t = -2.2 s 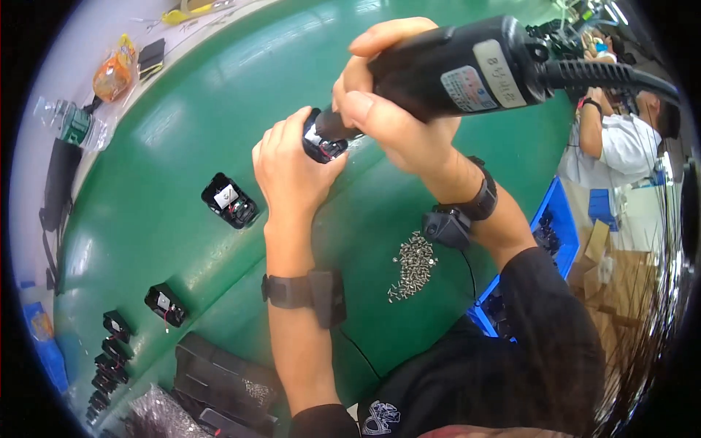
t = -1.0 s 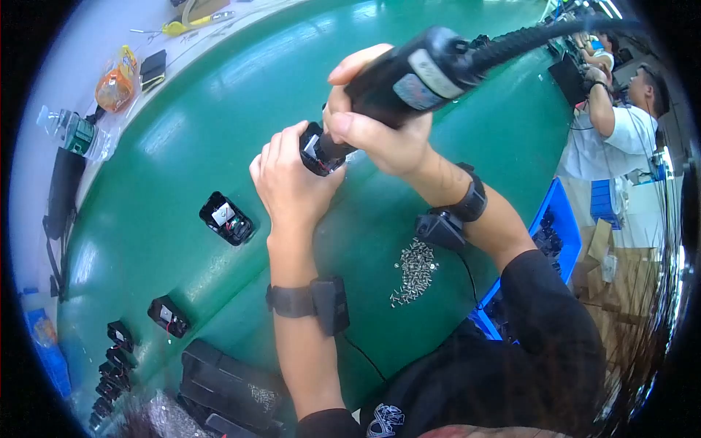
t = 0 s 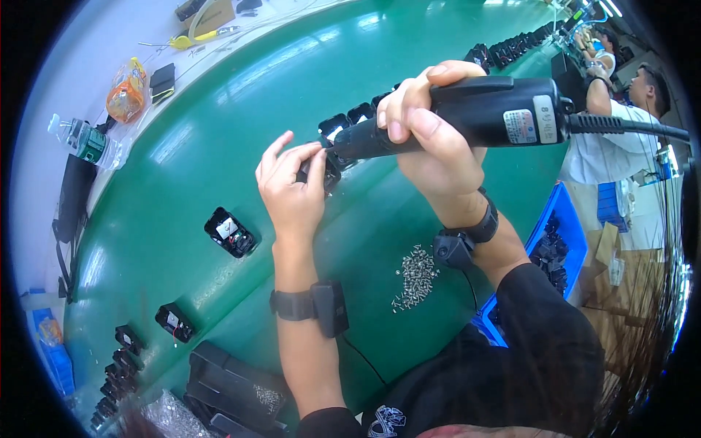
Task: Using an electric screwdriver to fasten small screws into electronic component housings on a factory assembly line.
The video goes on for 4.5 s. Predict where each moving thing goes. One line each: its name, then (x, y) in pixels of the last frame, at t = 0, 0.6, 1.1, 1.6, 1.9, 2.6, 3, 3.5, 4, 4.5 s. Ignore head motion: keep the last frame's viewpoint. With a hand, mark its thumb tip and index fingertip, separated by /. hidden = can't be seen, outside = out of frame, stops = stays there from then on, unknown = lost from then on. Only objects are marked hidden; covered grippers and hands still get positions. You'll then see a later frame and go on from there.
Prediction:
black electric screwdriver: (466, 115) (415, 136) (409, 154) (460, 147) (461, 151) (468, 154) (422, 149) (374, 141) (367, 199) (475, 172)
black component housing: (320, 172) (305, 176) (302, 184) (321, 191) (323, 189) (330, 195) (301, 220) (294, 219) (291, 220) (353, 232)
left hand: (322, 156)/(317, 150) (308, 158)/(300, 148) (310, 158)/(302, 147) (327, 169)/(329, 153) (338, 164)/(335, 158) (347, 171)/(325, 133) (327, 198)/(282, 148) (321, 202)/(283, 158) (319, 199)/(287, 162) (320, 199)/(275, 153)
right hand: (413, 113)/(437, 62) (351, 153)/(362, 110) (342, 174)/(350, 133) (388, 155)/(410, 103) (396, 157)/(418, 103) (393, 161)/(414, 106) (340, 172)/(347, 118) (309, 176)/(305, 129) (301, 219)/(303, 207) (405, 218)/(421, 165)

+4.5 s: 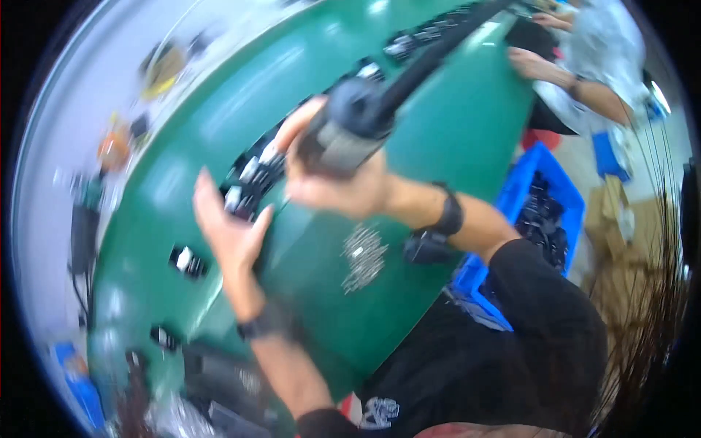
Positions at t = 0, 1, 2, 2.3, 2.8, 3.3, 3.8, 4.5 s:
black electric screwdriver: (342, 129) (384, 136) (382, 178) (427, 172) (375, 112) (255, 121) (234, 134) (241, 140)
black component housing: (240, 201) (240, 201) (240, 201) (240, 201) (240, 201) (212, 191) (208, 195) (207, 196)
left hand: (263, 206)/(215, 173) (264, 271)/(252, 279) (243, 273)/(252, 281) (264, 276)/(264, 297) (303, 254)/(300, 247) (248, 214)/(222, 178) (245, 212)/(224, 181) (244, 216)/(222, 185)
right hand: (290, 187)/(282, 138) (355, 163)/(358, 123) (312, 234)/(309, 183) (362, 206)/(364, 150) (358, 128)/(370, 68) (214, 153)/(215, 117) (204, 161)/(202, 128) (205, 172)/(199, 145)

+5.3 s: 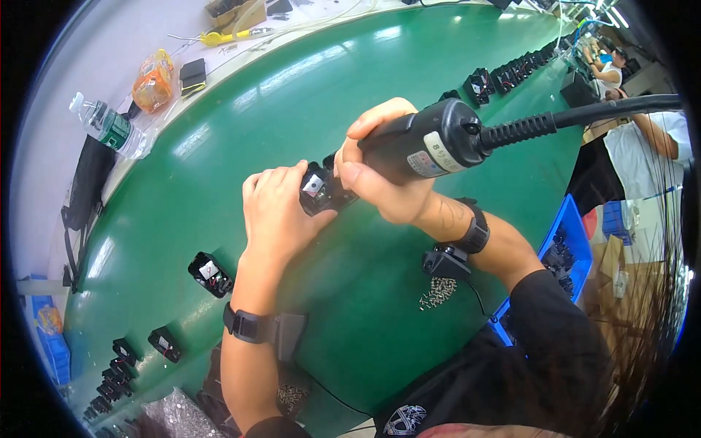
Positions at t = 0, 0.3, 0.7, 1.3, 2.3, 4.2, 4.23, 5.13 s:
black electric screwdriver: (414, 148) (470, 155) (432, 164) (436, 151) (455, 140) (367, 151) (367, 151) (300, 173)
black component housing: (319, 189) (324, 184) hidden hidden hidden (296, 206) (296, 206) (273, 226)
left hand: (324, 212)/(305, 165) (332, 194)/(316, 174) (318, 202)/(310, 197) (315, 202)/(307, 193) (315, 196)/(314, 187) (297, 235)/(283, 192) (297, 235)/(283, 193) (295, 236)/(278, 203)
right hand: (344, 167)/(356, 127) (381, 173)/(399, 126) (363, 185)/(384, 141) (378, 175)/(396, 130) (390, 160)/(409, 108) (299, 173)/(309, 135) (299, 173)/(309, 135) (260, 212)/(261, 177)

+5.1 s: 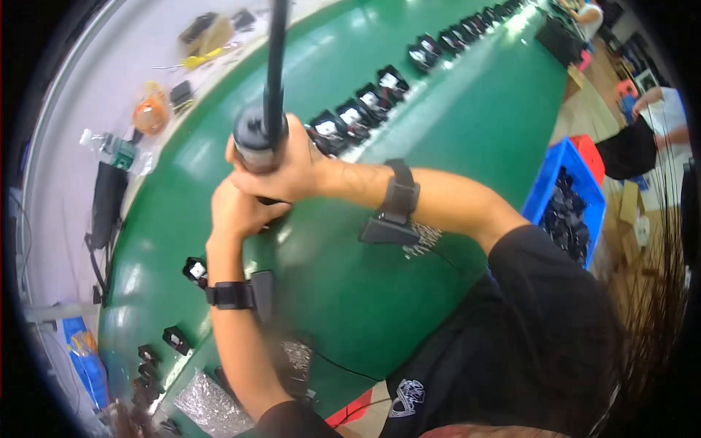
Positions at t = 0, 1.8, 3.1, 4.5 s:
black electric screwdriver: (261, 142) (521, 198) (308, 110) (460, 95)
black component housing: (268, 205) (225, 237) stops
left hand: (285, 207)/(266, 182) (367, 263)/(378, 253) (289, 204)/(260, 172) (290, 203)/(261, 165)
right hand: (236, 177)/(232, 150) (527, 239)/(529, 177) (272, 140)/(264, 106) (394, 143)/(387, 103)

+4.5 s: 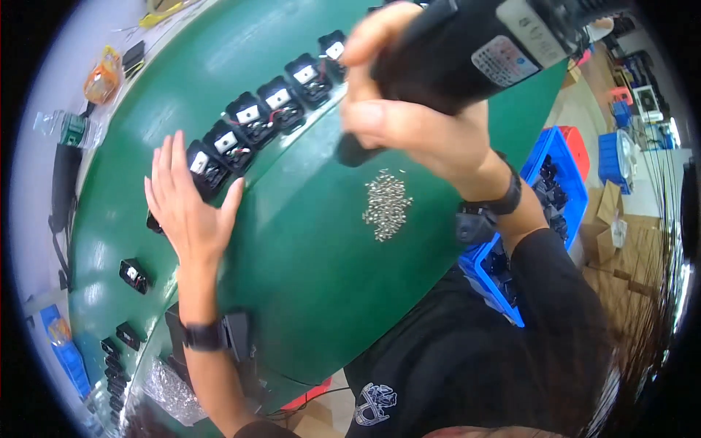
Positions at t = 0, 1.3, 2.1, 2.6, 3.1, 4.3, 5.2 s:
black electric screwdriver: (460, 55) (565, 175) (360, 235) (228, 64) (219, 90) (569, 173) (553, 191)
left hand: (228, 181)/(191, 139) (347, 213)/(346, 206) (292, 255)/(322, 247) (234, 174)/(201, 134) (239, 175)/(216, 143) (384, 209)/(381, 202) (334, 209)/(353, 219)
right hand: (342, 118)/(337, 56) (566, 215)/(585, 145) (388, 231)/(416, 98) (185, 115)/(165, 82) (194, 157)/(154, 123) (509, 191)/(528, 150) (567, 234)/(593, 156)

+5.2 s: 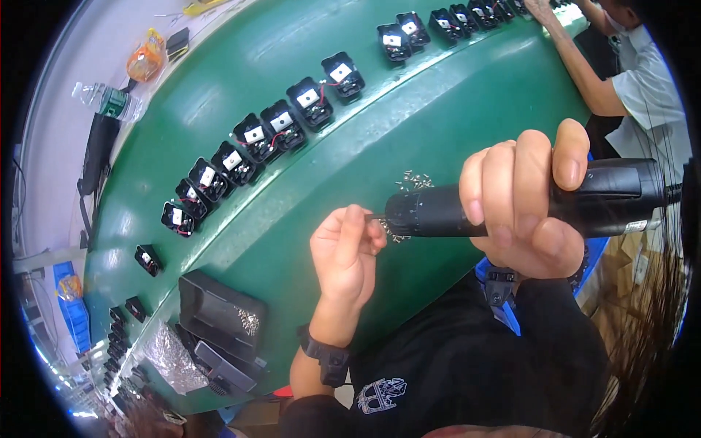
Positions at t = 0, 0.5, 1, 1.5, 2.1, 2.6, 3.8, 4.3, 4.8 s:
black electric screwdriver: (531, 203) (467, 200) (468, 196) (411, 165) (413, 152) (300, 43) (265, 73) (530, 121) (553, 142)
black component housing: (283, 126) (283, 126) (283, 126) (283, 126) (283, 126) (283, 126) (248, 145) (297, 108) (297, 108)
small silver screw: hidden (333, 224) (342, 230) (267, 211) (301, 208) hidden hidden hidden hidden
left hand: (347, 205)/(364, 217) (309, 204)/(336, 223) (324, 202)/(345, 229) (293, 198)/(329, 215) (311, 210)/(340, 207) (263, 163)/(241, 129) (266, 161)/(245, 123) (398, 204)/(396, 195) (394, 195)/(383, 190)
right hand: (543, 247)/(577, 171) (482, 254)/(519, 166) (459, 277)/(495, 166) (425, 256)/(440, 133) (465, 237)/(485, 95) (241, 108)/(231, 76) (241, 110)/(234, 87) (514, 149)/(512, 87) (559, 194)/(578, 120)

